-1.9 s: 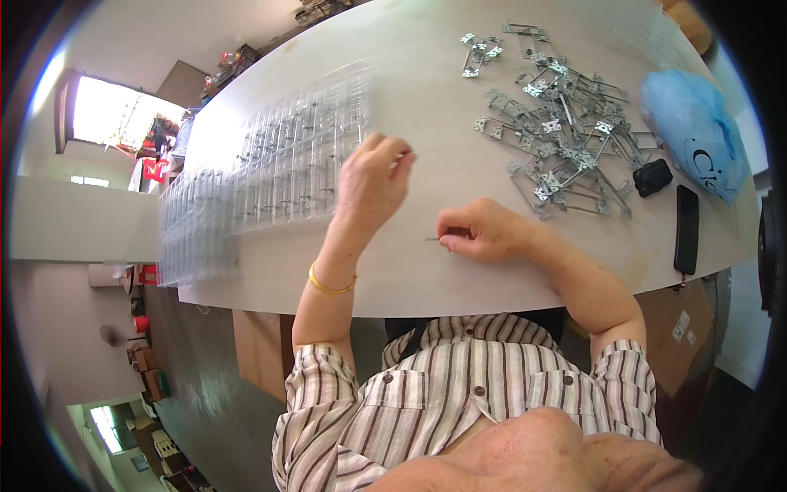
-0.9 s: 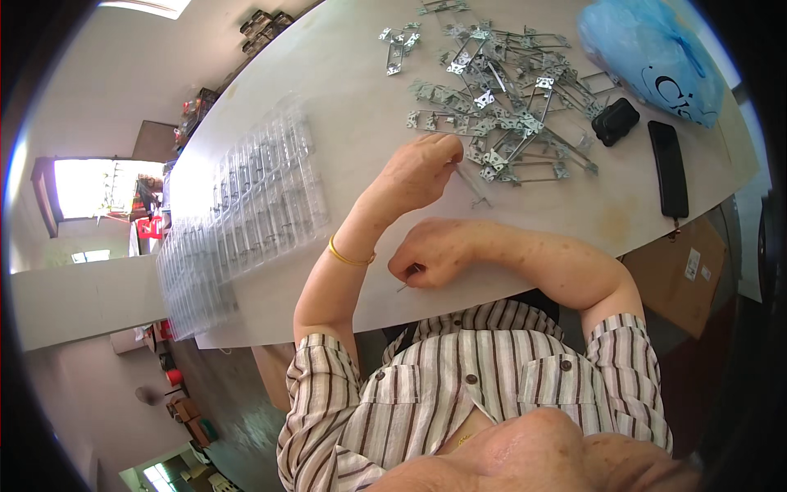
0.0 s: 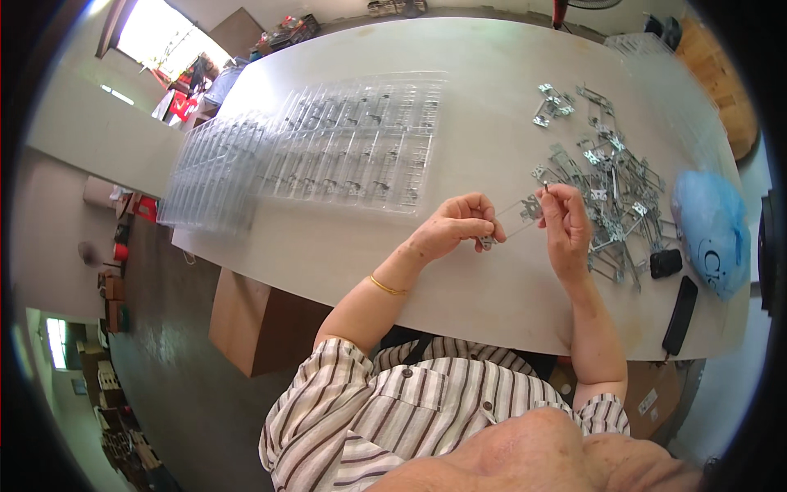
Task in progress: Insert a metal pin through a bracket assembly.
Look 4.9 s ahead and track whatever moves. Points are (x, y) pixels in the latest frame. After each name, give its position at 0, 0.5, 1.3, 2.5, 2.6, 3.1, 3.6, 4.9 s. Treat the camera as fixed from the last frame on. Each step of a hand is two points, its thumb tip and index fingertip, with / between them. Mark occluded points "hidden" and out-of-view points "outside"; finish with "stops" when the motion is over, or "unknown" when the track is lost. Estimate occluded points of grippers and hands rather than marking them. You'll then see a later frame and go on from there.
thin metal pin: (546, 188) (541, 194) (539, 191) (515, 211) (515, 216) (540, 202) (512, 209) (535, 202)
metal bracket assembly: (509, 221) (511, 223) (501, 205) (493, 222) (494, 224) (508, 221) (487, 212) (514, 241)
left hand: (490, 224)/(489, 220) (499, 230)/(500, 220) (500, 218)/(508, 209) (504, 228)/(505, 224) (506, 233)/(505, 226) (507, 234)/(508, 231) (486, 201)/(502, 215) (508, 243)/(511, 249)
right hand: (546, 198)/(546, 193) (540, 204)/(542, 201) (540, 204)/(539, 202) (519, 218)/(512, 217) (519, 219)/(515, 220) (538, 209)/(538, 210) (520, 220)/(521, 215) (531, 211)/(531, 217)

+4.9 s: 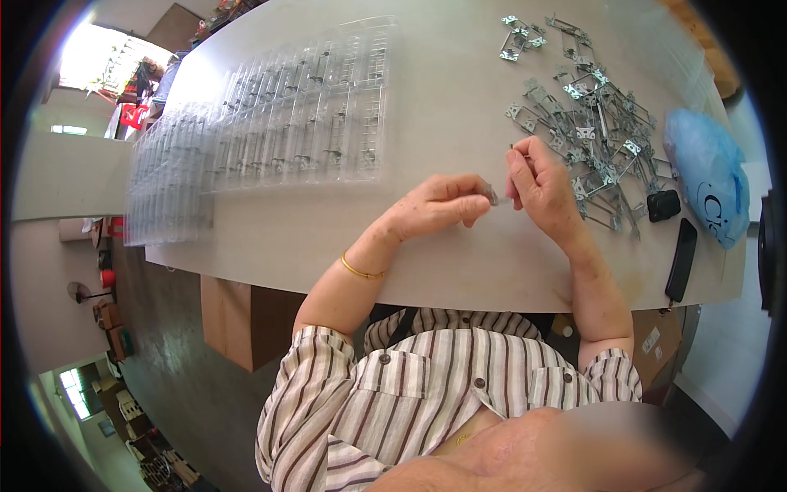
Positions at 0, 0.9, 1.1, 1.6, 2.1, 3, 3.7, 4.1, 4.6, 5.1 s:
thin metal pin: (512, 148) (484, 166) (491, 161) (499, 146) (485, 160) (481, 165) (481, 167) (512, 165) (483, 164) (485, 169)
metal bracket assembly: (493, 197) (464, 163) (464, 163) (468, 161) (455, 163) (467, 165) (470, 181) (483, 190) (449, 183) (470, 178)
left hand: (486, 199)/(490, 203) (467, 167)/(476, 174) (462, 162)/(472, 171) (434, 159)/(475, 136) (448, 171)/(458, 138) (463, 167)/(473, 172) (474, 187)/(473, 179) (481, 199)/(481, 193) (453, 163)/(473, 173) (466, 179)/(475, 181)
right hand: (508, 159)/(509, 165) (494, 177)/(494, 181) (501, 172)/(503, 169) (505, 155)/(499, 157) (493, 165)/(488, 171) (495, 176)/(493, 165) (486, 181)/(483, 178) (513, 156)/(508, 161) (492, 173)/(492, 172) (497, 164)/(484, 174)

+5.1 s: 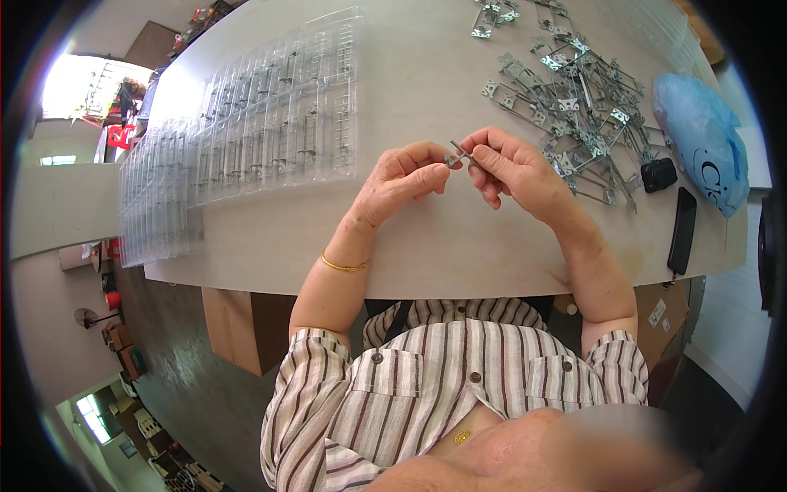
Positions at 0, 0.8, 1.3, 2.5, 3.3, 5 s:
thin metal pin: (464, 151) (464, 151) (465, 150) (465, 135) (493, 105) (443, 158)
metal bracket assembly: (449, 162) (431, 168) (452, 153) (468, 157) (467, 138) (316, 55)
left hand: (444, 164)/(456, 165) (440, 157)/(455, 165) (449, 162)/(453, 160) (463, 172)/(454, 141) (441, 149)/(439, 147) (307, 68)/(306, 71)
right hand: (475, 145)/(464, 157) (486, 135)/(478, 139) (469, 156)/(465, 164) (475, 143)/(471, 147) (499, 116)/(496, 119) (453, 167)/(454, 169)

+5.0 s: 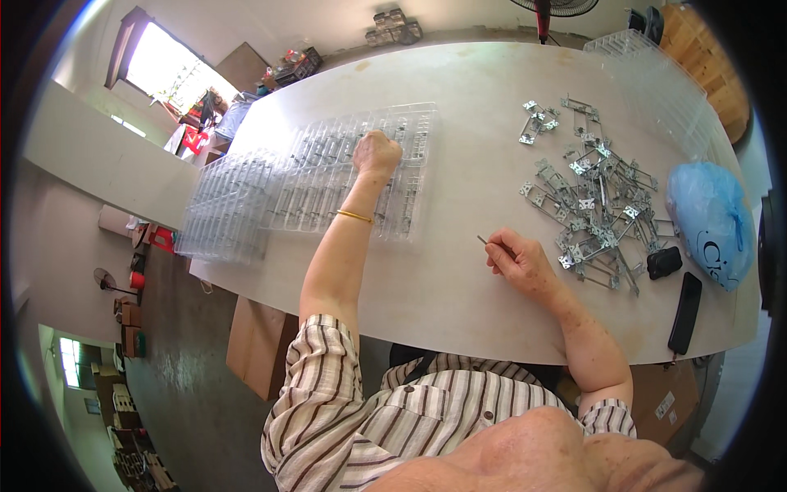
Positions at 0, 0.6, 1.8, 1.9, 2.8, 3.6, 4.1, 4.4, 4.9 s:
thin metal pin: (483, 241) (507, 221) hidden hidden (508, 218) (475, 241) (448, 269) stops
metal bracket assembly: (590, 159) (590, 159) (590, 159) (590, 159) (590, 159) (590, 159) (590, 159) (586, 150) (594, 138)
left hand: (388, 145)/(386, 147) (455, 135)/(457, 129) (572, 254)/(590, 268) (555, 205)/(573, 224) outside/(557, 470) (611, 350)/(621, 338) (578, 163)/(561, 145) (589, 164)/(565, 150) (598, 154)/(577, 145)
right hand: (490, 249)/(491, 251) (508, 229)/(506, 233) (522, 230)/(513, 233) (525, 231)/(515, 225) (511, 227)/(507, 233) (485, 252)/(482, 255) (457, 275)/(456, 270) (454, 276)/(451, 271) (461, 274)/(457, 271)

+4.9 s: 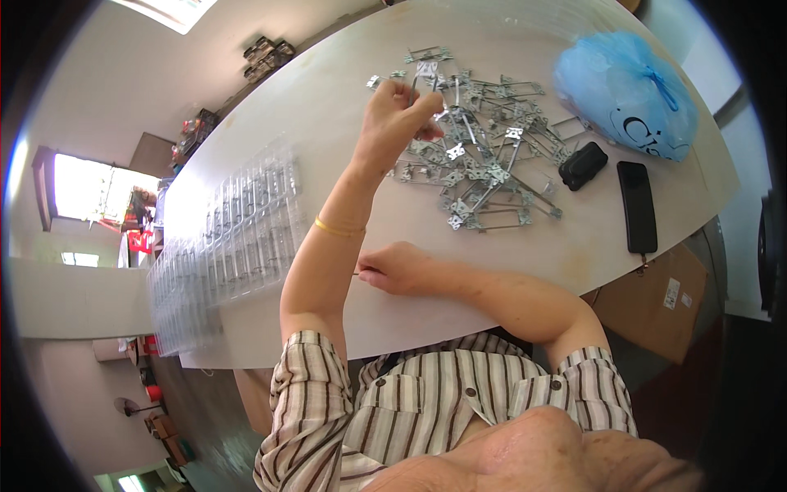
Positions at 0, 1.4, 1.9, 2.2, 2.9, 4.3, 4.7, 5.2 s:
thin metal pin: (357, 273) (379, 216) (383, 223) (382, 226) (392, 230) (384, 224) (382, 230) (405, 246)
metal bracket assembly: (425, 84) (355, 243) (369, 237) (373, 240) (386, 251) (362, 238) (369, 243) (376, 269)
left hand: (439, 97)/(420, 97) (358, 231)/(369, 236) (375, 243)/(378, 246) (380, 248)/(378, 250) (391, 265)/(390, 261) (362, 247)/(374, 249) (368, 257)/(374, 260) (384, 275)/(389, 274)
right hand: (366, 275)/(366, 272) (387, 222)/(391, 224) (393, 227)/(397, 225) (389, 230)/(391, 222) (394, 234)/(395, 234) (392, 230)/(393, 230) (386, 234)/(385, 227) (388, 232)/(399, 237)

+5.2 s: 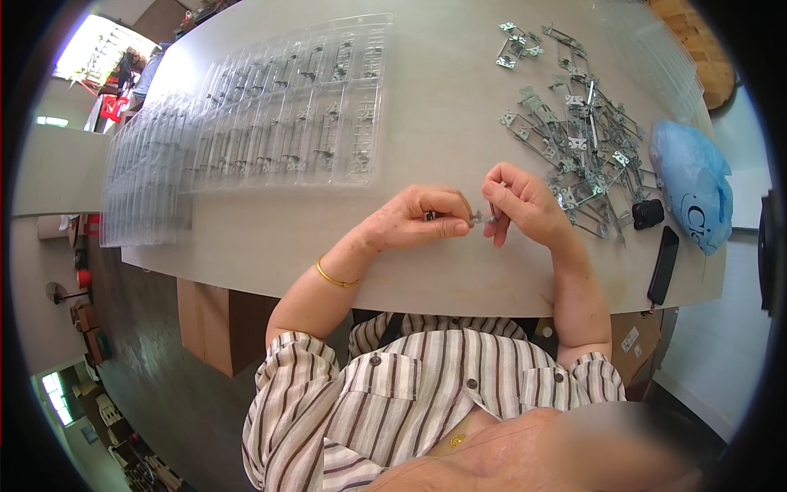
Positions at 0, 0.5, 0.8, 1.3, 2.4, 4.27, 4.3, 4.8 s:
thin metal pin: (494, 207) (481, 169) (471, 175) (495, 158) (479, 157) (470, 172) (469, 172) hidden
metal bracket assembly: (460, 219) (444, 184) (465, 184) (466, 188) (463, 186) (455, 177) (456, 179) (449, 186)
left hand: (465, 230)/(462, 230) (443, 174)/(452, 188) (459, 196)/(459, 201) (463, 204)/(466, 165) (457, 201)/(462, 171) (447, 180)/(461, 175) (448, 182)/(460, 176) (444, 197)/(452, 184)
right hand: (486, 184)/(488, 193) (489, 182)/(487, 181) (483, 186)/(481, 190) (504, 166)/(499, 170) (489, 170)/(491, 165) (483, 185)/(486, 183) (482, 185)/(485, 182) (469, 184)/(464, 187)

